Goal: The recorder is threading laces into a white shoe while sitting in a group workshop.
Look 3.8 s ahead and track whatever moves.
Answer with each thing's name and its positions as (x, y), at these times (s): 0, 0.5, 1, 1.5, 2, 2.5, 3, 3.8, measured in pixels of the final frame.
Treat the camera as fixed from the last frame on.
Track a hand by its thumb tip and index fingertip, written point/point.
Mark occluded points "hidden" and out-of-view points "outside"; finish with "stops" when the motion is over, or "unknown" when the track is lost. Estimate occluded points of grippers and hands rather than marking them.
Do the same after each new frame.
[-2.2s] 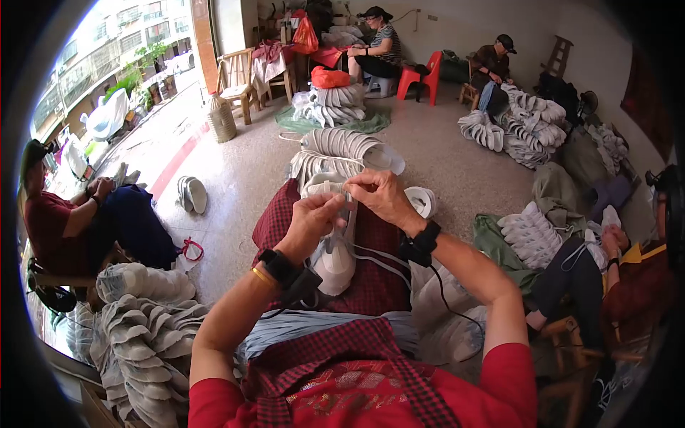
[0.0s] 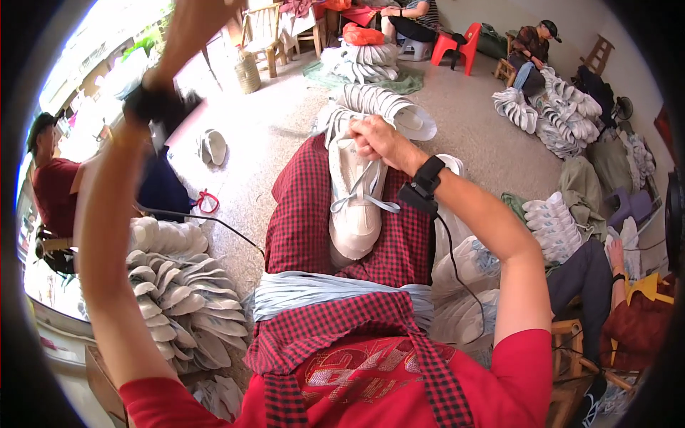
light blue shoelace: (356, 193) (355, 193) (347, 195) (351, 200) (346, 161) (356, 164) (366, 160) (364, 176)
left hand: outside (328, 219)/(330, 214) (315, 206)/(315, 205) (343, 244)/(353, 225) (343, 208)/(341, 197) (336, 202)/(334, 199) (342, 206)/(328, 195) (336, 194)/(339, 190)
right hand: (350, 122)/(355, 140) (333, 132)/(335, 147) (330, 133)/(335, 149) (313, 131)/(318, 130) (292, 69)/(303, 91) (323, 76)/(327, 109) (366, 53)/(358, 85) (359, 89)/(350, 126)

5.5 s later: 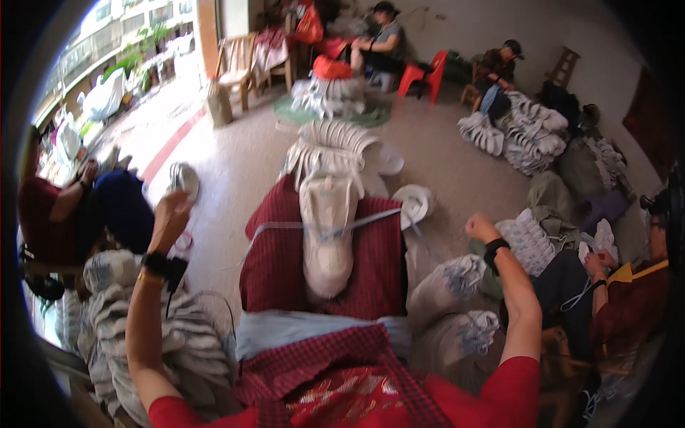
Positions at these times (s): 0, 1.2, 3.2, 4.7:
light blue shoelace: (326, 232) (314, 236) (317, 245) (317, 246)
white sneaker: (327, 234) (327, 234) (316, 242) (314, 239)
left hand: (171, 216)/(171, 204) (223, 232)/(228, 229) (291, 229)/(291, 229) (295, 239)/(295, 236)
right hand: (453, 217)/(455, 220) (381, 215)/(382, 213) (345, 230)/(345, 226) (338, 232)/(337, 219)

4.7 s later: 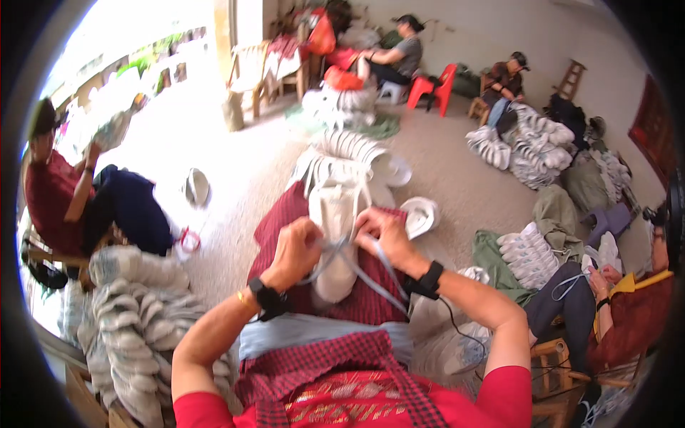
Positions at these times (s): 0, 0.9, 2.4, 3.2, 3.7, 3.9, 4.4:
left hand: (316, 239)/(317, 237) (309, 233)/(310, 234) (382, 152)/(390, 155) (159, 144)/(163, 134) (317, 246)/(317, 230) (333, 247)/(328, 242) (317, 253)/(315, 234)
right hand: (359, 237)/(359, 225) (357, 236)/(356, 237) (383, 114)/(367, 120) (499, 164)/(493, 165) (386, 215)/(386, 211) (357, 229)/(362, 228) (398, 196)/(399, 204)

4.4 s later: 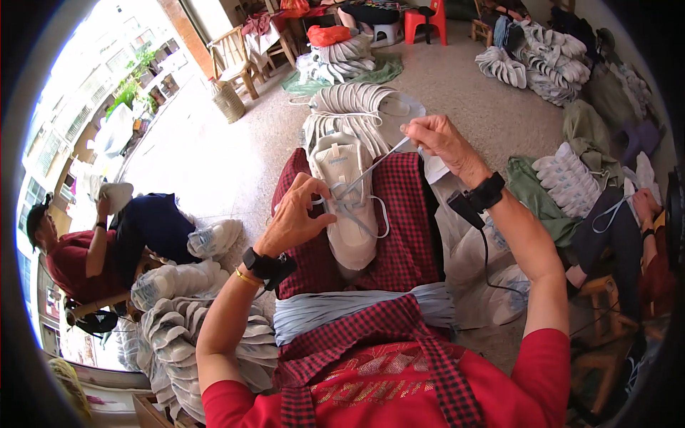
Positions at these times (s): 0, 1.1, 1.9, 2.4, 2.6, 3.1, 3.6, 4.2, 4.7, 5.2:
light blue shoelace: (345, 201) (344, 202) (344, 196) (349, 204) (345, 200) (342, 198) (346, 199) (326, 235) (323, 270) (346, 204)
left hand: (332, 220)/(325, 201) (316, 195)/(311, 197) (255, 201)/(252, 195) (324, 200)/(318, 205) (305, 192)/(303, 194) (305, 198)/(300, 204) (315, 203)/(316, 196) (78, 251)/(76, 236) (52, 289)/(44, 279) (311, 194)/(312, 191)
right hand: (403, 138)/(409, 146) (399, 189)/(404, 200) (380, 174)/(375, 165) (377, 197)/(367, 189) (371, 199)/(362, 191) (363, 196)/(362, 191) (403, 177)/(402, 172) unknown

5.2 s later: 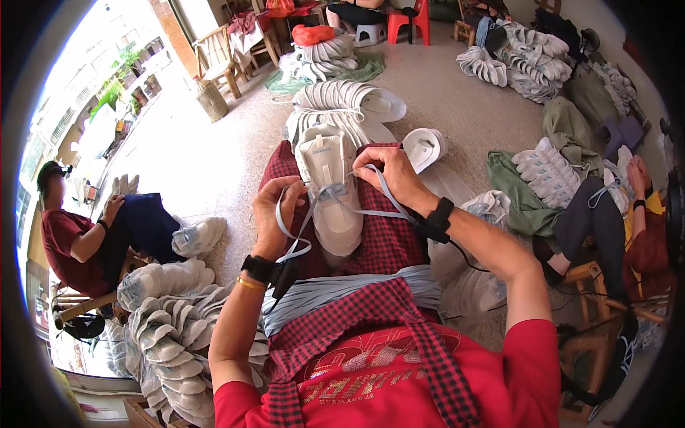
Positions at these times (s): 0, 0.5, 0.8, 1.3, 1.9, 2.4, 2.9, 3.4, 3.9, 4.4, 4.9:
light blue shoelace: (332, 193) (333, 194) (334, 192) (336, 191) (334, 194) (335, 193) (314, 202) (320, 196) (334, 183) stops
left hand: (298, 183)/(299, 180) (302, 187)/(302, 186) (307, 191)/(306, 189) (312, 184)/(309, 179) (307, 187)/(315, 181) (317, 184)/(311, 185) outside outside/(281, 15) (133, 157)/(137, 154) (234, 180)/(232, 173) (317, 192)/(316, 184)
right hand: (359, 172)/(360, 167) (354, 174)/(357, 166) (353, 174)/(357, 166) (353, 174)/(357, 163) (357, 177)/(350, 168) (340, 162)/(347, 162) outside (309, 99)/(296, 102) (462, 92)/(456, 100) (416, 137)/(413, 135) (365, 163)/(355, 154)

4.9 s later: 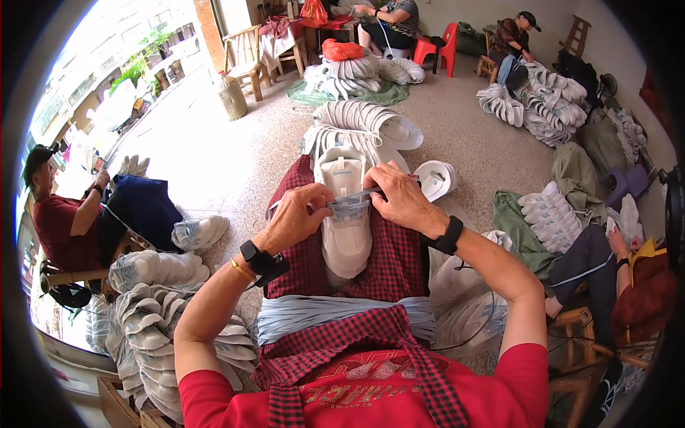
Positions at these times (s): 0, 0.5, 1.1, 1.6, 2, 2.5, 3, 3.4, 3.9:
left hand: (329, 212)/(328, 203) (315, 219)/(316, 206) (326, 207)/(329, 202) (325, 217)/(328, 216) (311, 207)/(317, 198) (323, 219)/(328, 217) (322, 208)/(322, 203) (307, 201)/(313, 188) (320, 196)/(318, 191)
right hand: (379, 190)/(371, 180) (350, 181)/(347, 176) (354, 197)/(343, 195) (363, 209)/(350, 199) (367, 204)/(352, 191) (364, 204)/(355, 194) (377, 162)/(376, 169) (387, 183)/(378, 177) (375, 225)/(371, 215)

